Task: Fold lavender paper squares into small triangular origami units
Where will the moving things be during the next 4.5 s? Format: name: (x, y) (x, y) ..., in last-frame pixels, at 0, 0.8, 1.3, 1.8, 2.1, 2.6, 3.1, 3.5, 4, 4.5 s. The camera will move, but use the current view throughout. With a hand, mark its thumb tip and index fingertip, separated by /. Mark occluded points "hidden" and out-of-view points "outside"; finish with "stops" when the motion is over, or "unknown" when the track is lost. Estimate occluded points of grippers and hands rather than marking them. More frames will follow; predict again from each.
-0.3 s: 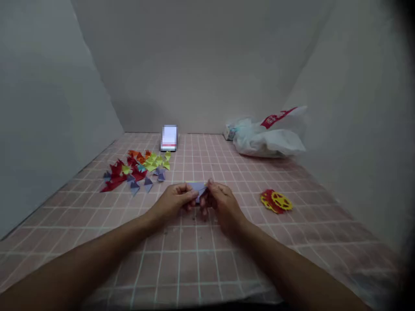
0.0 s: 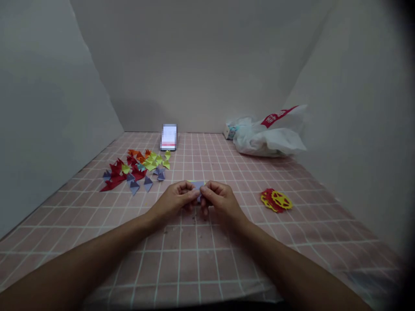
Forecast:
right hand: (199, 189)/(202, 200) (202, 184)/(204, 198) (200, 186)/(202, 198) (200, 186)/(204, 197) (204, 182)/(208, 194) (201, 185)/(201, 199) (207, 179)/(204, 197) (201, 186)/(198, 183) (198, 187)/(202, 193) (197, 190)/(201, 197)

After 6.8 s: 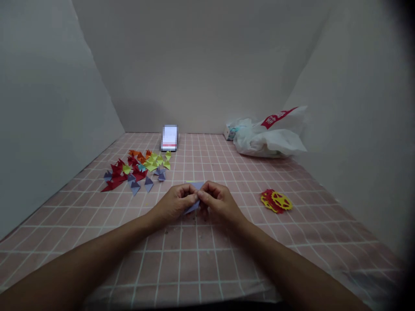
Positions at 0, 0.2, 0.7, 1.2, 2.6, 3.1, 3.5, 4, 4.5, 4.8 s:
lavender origami paper: (194, 202) (195, 201) (198, 195) (198, 194) (199, 194) (200, 195) (202, 193) stops
left hand: (201, 196)/(197, 201) (202, 196)/(198, 203) (206, 202)/(200, 202) (207, 200)/(199, 205) (204, 196)/(198, 203) (203, 194)/(197, 200) (202, 192)/(197, 201) (201, 188)/(199, 197) (203, 191)/(194, 201) (202, 188)/(197, 197)
right hand: (197, 191)/(201, 199) (198, 189)/(202, 201) (201, 187)/(205, 197) (202, 186)/(207, 198) (201, 187)/(207, 199) (202, 186)/(206, 197) stops

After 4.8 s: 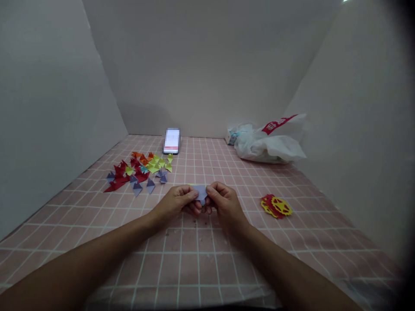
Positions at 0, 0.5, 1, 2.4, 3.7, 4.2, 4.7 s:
lavender origami paper: (202, 194) (201, 193) (199, 191) (199, 194) (196, 200) stops
left hand: (203, 191)/(198, 200) (199, 190)/(197, 190) (195, 190)/(193, 194) (202, 196)/(199, 194) (199, 190)/(195, 198) (200, 192)/(194, 200) (199, 190)/(196, 196)
right hand: (205, 187)/(209, 198) (205, 188)/(209, 197) (206, 185)/(204, 194) (200, 192)/(203, 195) (198, 192)/(201, 201) stops

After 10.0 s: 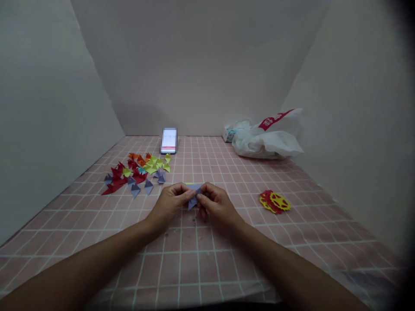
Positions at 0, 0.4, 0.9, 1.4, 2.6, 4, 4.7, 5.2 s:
lavender origami paper: (194, 200) (194, 199) (195, 195) (195, 190) (194, 191) (196, 194) (198, 197) (198, 198)
right hand: (195, 196)/(200, 200) (197, 191)/(199, 200) (197, 188)/(200, 197) (194, 195)/(200, 196) (193, 196)/(197, 193) (199, 189)/(202, 197) (203, 195)/(204, 200) (203, 196)/(204, 201)

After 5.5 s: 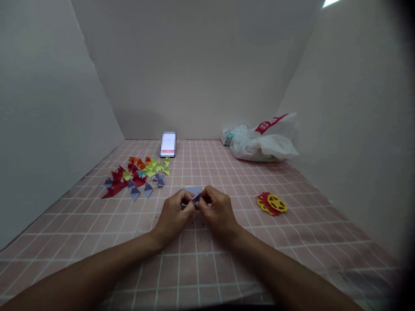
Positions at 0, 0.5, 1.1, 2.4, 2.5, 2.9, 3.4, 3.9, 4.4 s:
left hand: (194, 201)/(194, 205) (193, 201)/(193, 204) (196, 199)/(195, 203) (196, 193)/(193, 196) (195, 192)/(192, 196) (194, 191)/(190, 196) (195, 192)/(192, 197) (194, 192)/(195, 197) (195, 196)/(196, 195)

